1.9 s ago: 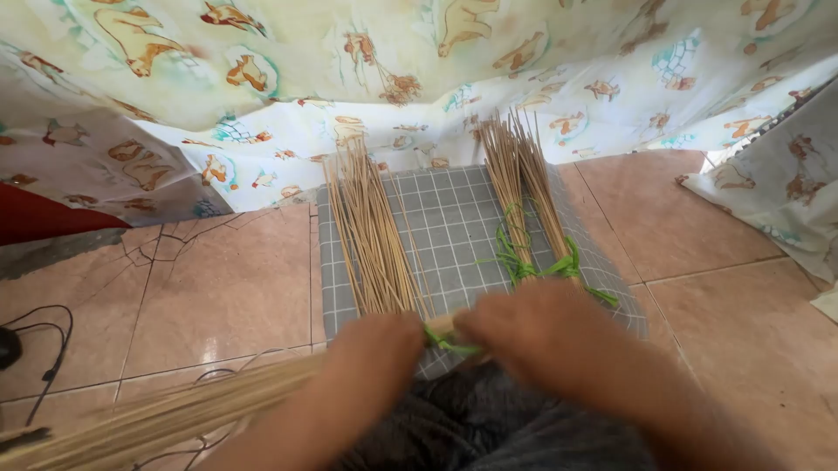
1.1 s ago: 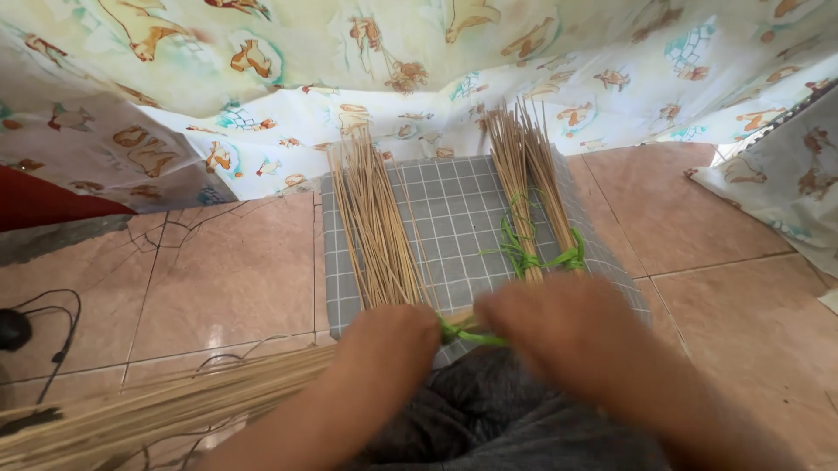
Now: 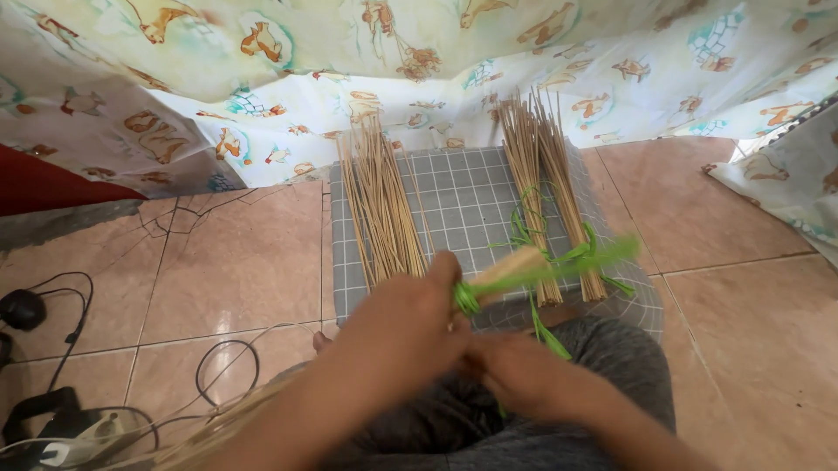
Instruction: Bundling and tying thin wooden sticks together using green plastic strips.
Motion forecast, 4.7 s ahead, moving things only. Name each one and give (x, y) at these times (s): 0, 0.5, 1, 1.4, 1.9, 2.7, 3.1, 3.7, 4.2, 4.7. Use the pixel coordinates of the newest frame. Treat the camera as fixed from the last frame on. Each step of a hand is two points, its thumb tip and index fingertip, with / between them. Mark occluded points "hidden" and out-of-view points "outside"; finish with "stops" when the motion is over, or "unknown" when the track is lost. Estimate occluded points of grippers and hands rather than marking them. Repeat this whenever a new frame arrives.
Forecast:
bundle of wooden sticks: (327, 373) (354, 310) (345, 309) (363, 309) (277, 347) (272, 372) (304, 373) (309, 385) (350, 415) (329, 433)
green plastic strip: (467, 296) (420, 269) (415, 251) (438, 258) (445, 288) (428, 292) (490, 375) (481, 365) (433, 331) (499, 435)
left hand: (454, 320)/(445, 289) (429, 287)/(417, 301) (433, 274)/(417, 294) (461, 281)/(442, 300) (410, 303)/(411, 297) (399, 314)/(399, 314) (452, 379)/(444, 375) (450, 378)/(441, 376) (433, 362)/(426, 377) (476, 454)/(456, 435)
right hand: (471, 370)/(459, 363) (544, 334)/(532, 317) (464, 364)/(446, 351) (477, 316)/(461, 298) (494, 339)/(485, 323) (454, 380)/(446, 370) (491, 308)/(491, 302) (508, 370)/(513, 344) (477, 366)/(471, 379) (493, 329)/(496, 334)

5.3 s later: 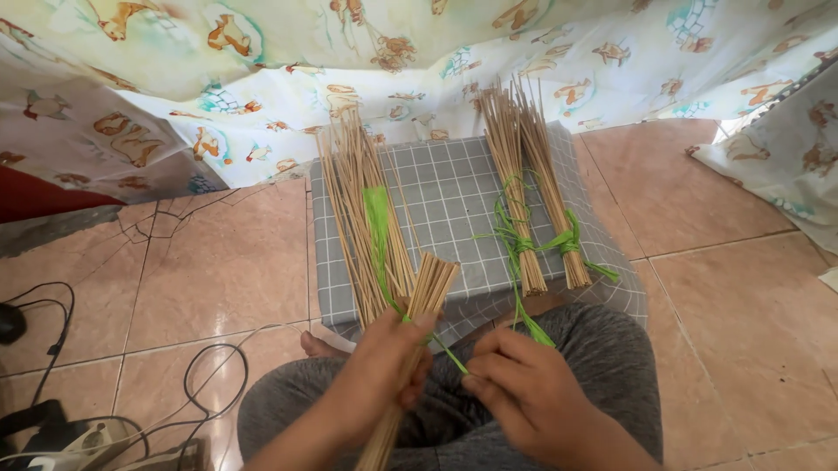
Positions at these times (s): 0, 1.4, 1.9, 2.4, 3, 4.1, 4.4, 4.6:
bundle of wooden sticks: (390, 416) (425, 363) (421, 364) (425, 357) (430, 361) (417, 356) (422, 364) (443, 356)
green plastic strip: (412, 322) (442, 262) (441, 267) (450, 280) (447, 279) (431, 283) (435, 281) (463, 269)
left hand: (421, 315)/(443, 318) (435, 268)/(443, 266) (444, 272)/(444, 262) (441, 277)/(445, 263) (442, 277)/(452, 288) (413, 257)/(416, 267) (424, 265)/(426, 279) (415, 267)/(430, 257)
right hand: (471, 386)/(469, 384) (449, 268)/(447, 257) (440, 275)/(445, 246) (453, 262)/(449, 259) (441, 299)/(445, 262) (468, 295)/(468, 300) (439, 328)/(423, 306) (449, 311)/(441, 299)

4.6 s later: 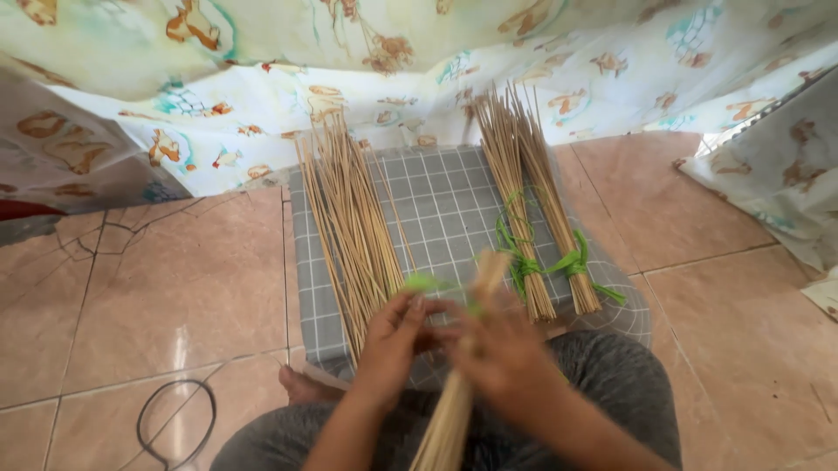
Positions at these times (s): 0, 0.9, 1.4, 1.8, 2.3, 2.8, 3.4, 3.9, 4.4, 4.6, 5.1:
bundle of wooden sticks: (453, 406) (621, 227) (563, 205) (566, 206) (572, 214) stops
bunch of wooden sticks: (351, 235) (351, 235) (351, 235) (351, 235) (351, 235) (365, 235) (371, 234) stops
green plastic strip: (471, 304) (656, 367) (567, 256) (571, 269) (560, 284) stops
left hand: (420, 303)/(434, 290) (409, 296)/(417, 281) (371, 281)/(373, 270) (359, 277)/(359, 269) (372, 283)/(331, 269) (420, 280)/(354, 259) (419, 287)/(368, 255) (416, 298)/(376, 253) (406, 300)/(375, 254) (407, 301)/(377, 253) (411, 305)/(378, 253)
right hand: (460, 356)/(452, 342) (621, 292)/(633, 261) (558, 255)/(572, 227) (552, 257)/(558, 239) unknown

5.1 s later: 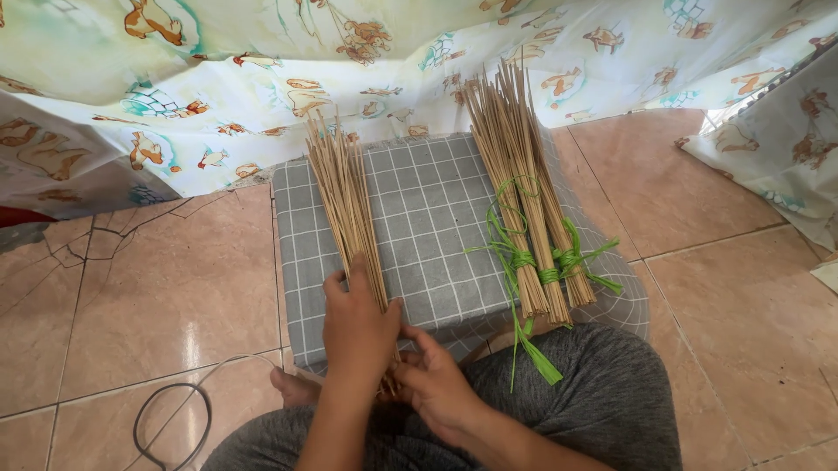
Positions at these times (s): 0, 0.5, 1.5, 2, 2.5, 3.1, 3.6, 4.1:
bunch of wooden sticks: (355, 235) (351, 239) (350, 237) (377, 250) (509, 171) (533, 137) (521, 164) (513, 136)
left hand: (394, 304)/(358, 252) (382, 300)/(340, 249) (385, 297)/(339, 246) (414, 326)/(362, 272) (453, 329)/(415, 290) (468, 273)/(448, 251) (465, 255)/(451, 239) (462, 268)/(453, 265)
right hand: (391, 368)/(390, 329) (387, 368)/(389, 325) (390, 373)/(390, 326) (432, 295)/(440, 250) (417, 272)/(414, 234) (404, 236)/(433, 161) (411, 255)/(424, 163) (399, 246)/(404, 197)

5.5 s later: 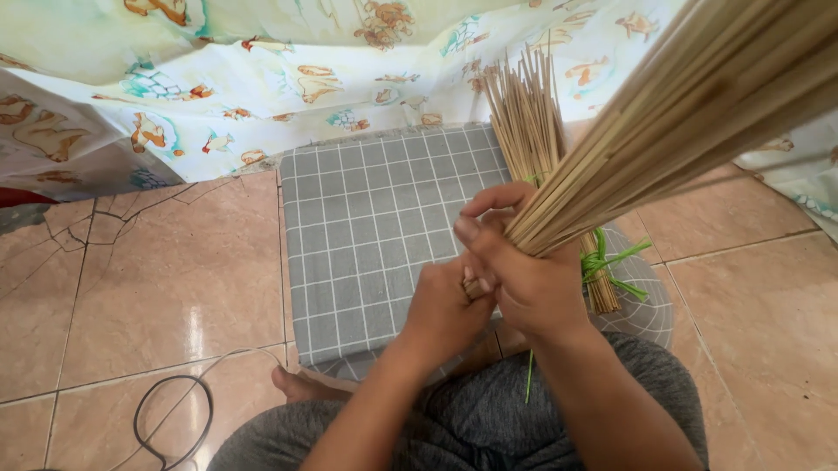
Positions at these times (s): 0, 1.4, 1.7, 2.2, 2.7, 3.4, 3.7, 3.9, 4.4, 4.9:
bundle of wooden sticks: (537, 137) (551, 178) (550, 184) (549, 204) stops
bunch of wooden sticks: (615, 150) (326, 186) (340, 189) (353, 190) (360, 190) (395, 192) (362, 188) (285, 189) (281, 191) (290, 189)
bundle of wooden sticks: (513, 137) (513, 137) (513, 137) (532, 210) (518, 197) stops
green plastic strip: (529, 377) (529, 377) (529, 377) (529, 377) (508, 229) (462, 265) (438, 305) (403, 269) (459, 257) (456, 258)
left hand: (496, 286)/(483, 295) (420, 260)/(430, 298) (427, 262)/(445, 283) (433, 268)/(449, 282) (436, 271)/(450, 283) (440, 274)/(446, 298) (432, 278)/(433, 284) (392, 256)/(400, 270) (374, 251)/(383, 266) (383, 254)/(383, 269)
right hand: (461, 224)/(468, 203) (524, 235)/(524, 229) (525, 229)/(524, 228) (569, 233)/(567, 229) (484, 251)/(486, 235) (465, 287)/(456, 272) (448, 317)/(432, 307) (499, 282)/(486, 262) (611, 242)/(587, 234) (619, 216)/(601, 206)

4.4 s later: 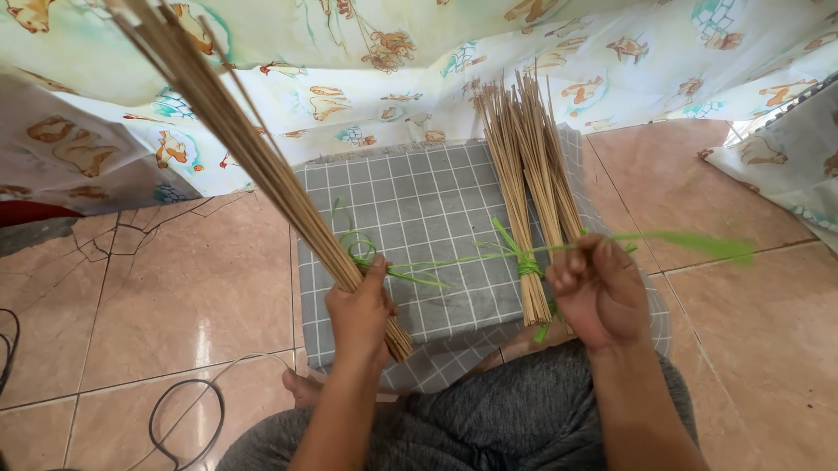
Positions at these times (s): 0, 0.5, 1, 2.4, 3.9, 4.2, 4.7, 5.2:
bunch of wooden sticks: (293, 200) (302, 198) (219, 216) (235, 292) (294, 387) (181, 445) (302, 469) outside
green plastic strip: (458, 260) (456, 262) (495, 316) (464, 282) (421, 321) (432, 378) (436, 423) (445, 410)
left hand: (380, 257)/(388, 272) (388, 260)/(388, 274) (330, 253)/(358, 278) (446, 350)/(423, 293) (511, 440)/(471, 364) outside/(502, 452) (465, 441)/(443, 450) (401, 375)/(388, 383)
right hand: (607, 248)/(584, 240) (616, 222)/(598, 213) (556, 247)/(581, 219) (433, 354)/(440, 343) (458, 304)/(446, 292) (465, 327)/(452, 324) (464, 390)/(451, 395) outside

